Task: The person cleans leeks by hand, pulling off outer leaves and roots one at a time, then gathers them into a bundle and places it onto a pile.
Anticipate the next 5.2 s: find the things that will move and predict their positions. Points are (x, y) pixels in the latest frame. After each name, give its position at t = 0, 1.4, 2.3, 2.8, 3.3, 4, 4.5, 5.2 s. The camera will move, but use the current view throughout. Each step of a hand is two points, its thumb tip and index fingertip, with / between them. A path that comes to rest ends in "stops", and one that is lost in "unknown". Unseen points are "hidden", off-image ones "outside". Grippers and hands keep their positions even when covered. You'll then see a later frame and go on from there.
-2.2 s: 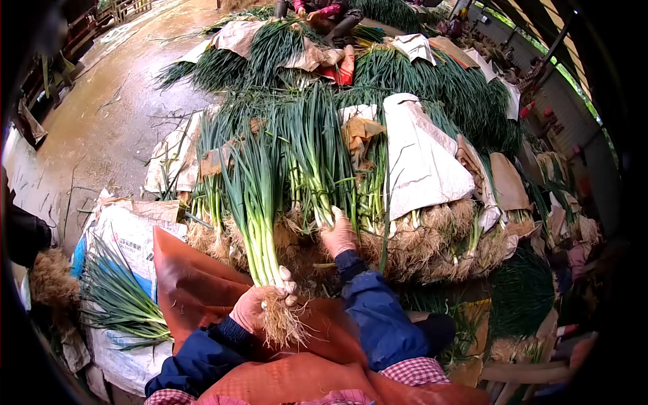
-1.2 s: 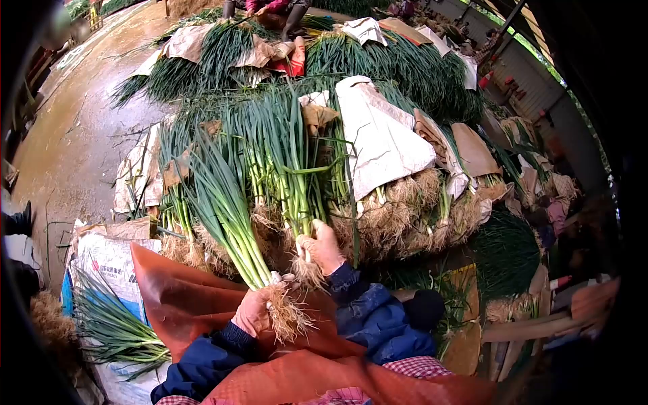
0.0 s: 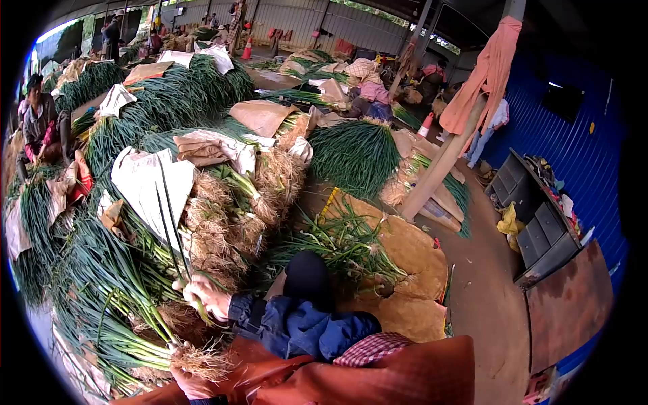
bundle of leeks with roots: (127, 342) (143, 349) (140, 355) (124, 364) (131, 366) (141, 368) (137, 357) (141, 358)
handful of untrimmed leeks: (127, 283) (142, 294) (139, 310) hidden hidden hidden hidden hidden
loose outer leek leaves: (180, 258) (181, 292) (172, 316) (254, 246) hidden hidden hidden hidden
single leek: hidden hidden hidden hidden (127, 305) (152, 318) (140, 345) hidden
left hand: (176, 354)/(182, 348) (189, 349)/(191, 342) (183, 365)/(185, 359) (163, 383)/(163, 377) (179, 369)/(174, 361) (184, 370)/(179, 362) (173, 367)/(165, 348) (187, 356)/(181, 351)
right hand: (185, 285)/(180, 288) (187, 309)/(184, 315) (177, 334)/(176, 336) (293, 234)/(294, 219) (151, 325)/(156, 324) (173, 340)/(176, 344) (190, 301)/(191, 297) (179, 310)/(179, 310)

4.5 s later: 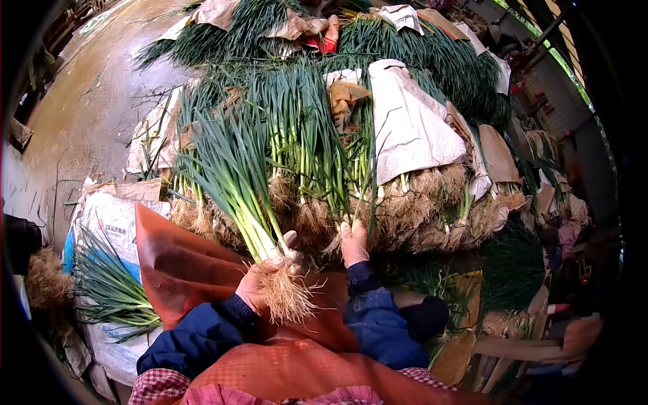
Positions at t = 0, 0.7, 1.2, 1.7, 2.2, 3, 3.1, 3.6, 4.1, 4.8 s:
bundle of leeks with roots: (251, 215) (254, 218) (257, 221) (248, 224) (251, 225) (247, 225) (251, 222) (257, 219) (269, 231) (276, 232)
single leek: (342, 187) (347, 196) (311, 207) (302, 203) (313, 214) (295, 195) (296, 193) hidden hidden hidden
loose outer leek leaves: hidden hidden hidden (363, 206) (360, 237) (371, 206) (359, 185) (346, 205) (333, 196) (363, 242)
left hand: (277, 265)/(289, 240) (297, 268)/(298, 259) (292, 271)/(301, 266) (285, 279)/(288, 265) (289, 276)/(292, 265) (286, 276)/(288, 256) (290, 275)/(295, 258) (294, 278)/(305, 269) (309, 283)/(313, 280) (313, 281)/(320, 276)
right hand: (345, 228)/(347, 225) (337, 228)/(336, 228) (307, 238)/(308, 244) (350, 235)/(335, 235) (340, 258)/(332, 266) (348, 227)/(351, 231) (340, 212)/(352, 215) (324, 249)/(317, 249) (323, 228)/(328, 229) (353, 263)/(349, 261)

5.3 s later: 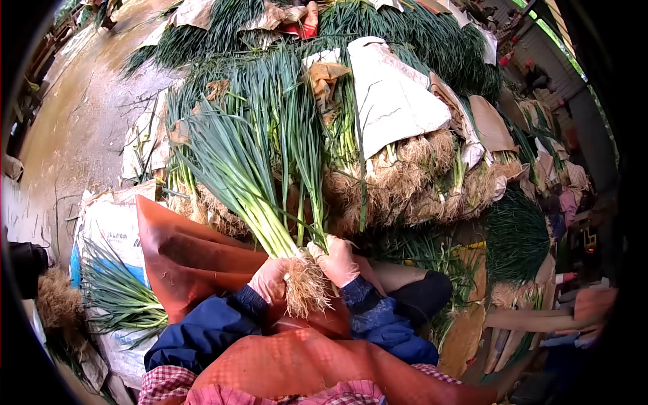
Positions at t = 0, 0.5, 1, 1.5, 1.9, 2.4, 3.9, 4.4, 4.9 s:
bundle of leeks with roots: (260, 213) (260, 216) (247, 218) (254, 212) (252, 214) (252, 213) (248, 209) (244, 206) (254, 206)
loose outer leek leaves: (318, 208) (328, 215) (319, 181) (455, 230) hidden hidden hidden hidden hidden
left hand: (301, 260)/(307, 257) (297, 262)/(302, 254) (278, 265)/(288, 243) (287, 259)/(297, 236) (282, 261)/(299, 251) (286, 260)/(298, 251) (289, 262)/(304, 256) (276, 264)/(286, 251) (285, 262)/(292, 253)
right hand: (312, 243)/(319, 246) (320, 255)/(317, 252) (301, 210)/(298, 212) (455, 268)/(457, 258) (309, 236)/(301, 224) (309, 237)/(309, 241) (309, 268)/(309, 259) (313, 266)/(301, 261) (368, 275)/(369, 279)

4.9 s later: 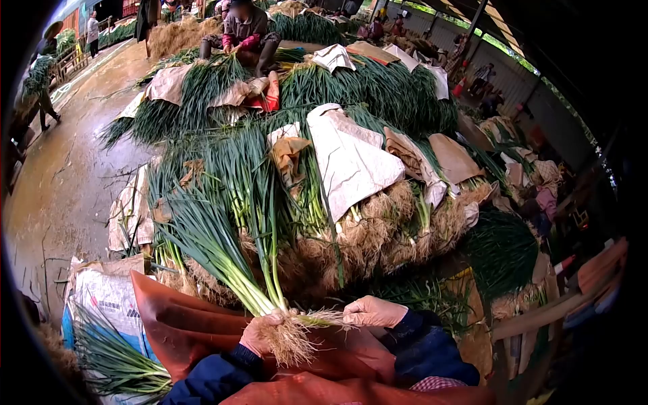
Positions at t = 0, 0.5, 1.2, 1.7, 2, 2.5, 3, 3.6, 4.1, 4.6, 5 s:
bundle of leeks with roots: (241, 275) (244, 279) (197, 303) (128, 206) (226, 264) (234, 277) (229, 284) (232, 280) (238, 279) (237, 280) (233, 273)
handful of untrimmed leeks: hidden hidden hidden (261, 206) (285, 221) (278, 249) (265, 253) (256, 251) hidden hidden hidden
loose outer leek leaves: hidden hidden hidden hidden hidden (340, 243) (289, 257) (357, 258) (274, 258) (297, 275) (401, 263)
left hand: (275, 320)/(279, 311) (281, 321)/(291, 319) (209, 365)/(216, 346) (147, 254)/(168, 218) (257, 306)/(266, 296) (267, 318)/(275, 307) (260, 324)/(270, 313) (258, 321)/(270, 306) (268, 323)/(275, 312) (266, 319)/(274, 309) (244, 322)/(261, 302)
right hand: (349, 320)/(352, 324) (287, 285)/(289, 290) (240, 224)/(230, 220) (273, 250)/(283, 237) (305, 267)/(303, 258) (346, 266)/(337, 266) (278, 278)/(279, 280) (358, 282)/(353, 286) (274, 275)/(277, 271) (293, 298)/(288, 295) (414, 293)/(416, 285)

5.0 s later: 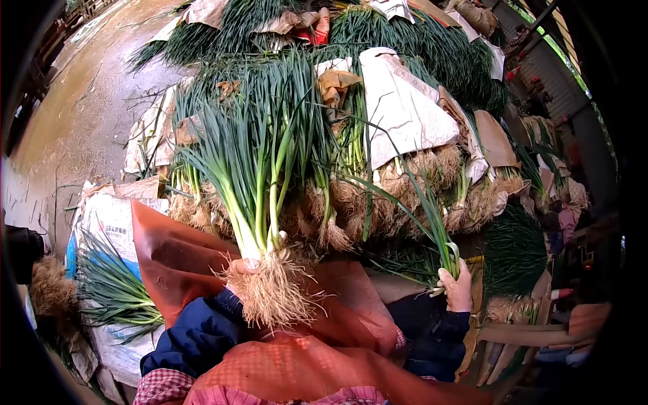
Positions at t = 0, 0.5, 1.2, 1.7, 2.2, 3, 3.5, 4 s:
bundle of leeks with roots: (255, 208) (257, 209) (259, 208) (263, 210) (266, 212) (246, 208) (259, 203) (274, 210)
single leek: hidden (317, 178) (328, 178) (311, 201) (309, 184) (277, 177) hidden hidden
loose outer leek leaves: hidden hidden hidden (355, 197) (331, 160) (489, 259) hidden hidden
single leek: hidden hidden hidden hidden hidden hidden (317, 170) (322, 191)
left hand: (257, 267)/(281, 245) (281, 267)/(296, 249) (282, 268)/(296, 251) (285, 264)/(298, 251) (288, 266)/(299, 253) (254, 264)/(275, 238) (266, 268)/(276, 259) (289, 269)/(300, 249)
right hand: (442, 270)/(445, 261) (309, 212)/(311, 215) (319, 215)/(323, 214) (324, 233)/(318, 240) (307, 206)/(318, 211) (488, 276)/(506, 275) (309, 214)/(302, 213) (333, 238)/(328, 241)

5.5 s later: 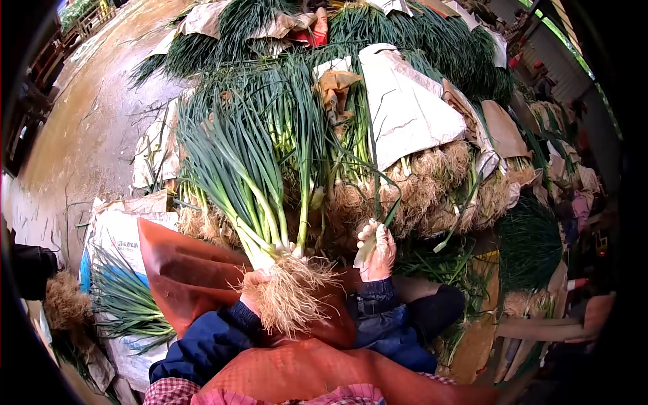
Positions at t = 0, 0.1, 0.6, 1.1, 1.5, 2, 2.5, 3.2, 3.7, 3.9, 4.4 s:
bundle of leeks with roots: (261, 215) (258, 215) (261, 209) (268, 215) (262, 215) (239, 206) (207, 202) (203, 174) (255, 201) (262, 206) (254, 206)
loose outer leek leaves: (379, 218) (349, 211) (372, 220) (329, 226) (349, 206) (417, 213) hidden hidden hidden hidden hidden
handful of untrimmed leeks: hidden hidden hidden hidden hidden hidden (317, 148) (357, 115) (352, 138) (337, 164) (316, 169)
left hand: (266, 276)/(286, 253) (261, 276)/(280, 251) (266, 273)/(288, 252) (265, 277)/(289, 262) (257, 283)/(279, 258) (245, 267)/(269, 246) (222, 257)/(245, 239) (207, 239)/(233, 216) (266, 269)/(288, 255) (277, 268)/(304, 250) (266, 267)/(287, 253)
right hand: (373, 228)/(362, 223) (345, 222)/(336, 221) (349, 238)/(343, 235) (318, 251)/(323, 260) (331, 226)/(333, 229) (408, 232)/(397, 231) (300, 202)/(322, 183) (365, 201)/(380, 159) (352, 195)/(364, 183) (337, 222)/(345, 203) (408, 233)/(404, 209)

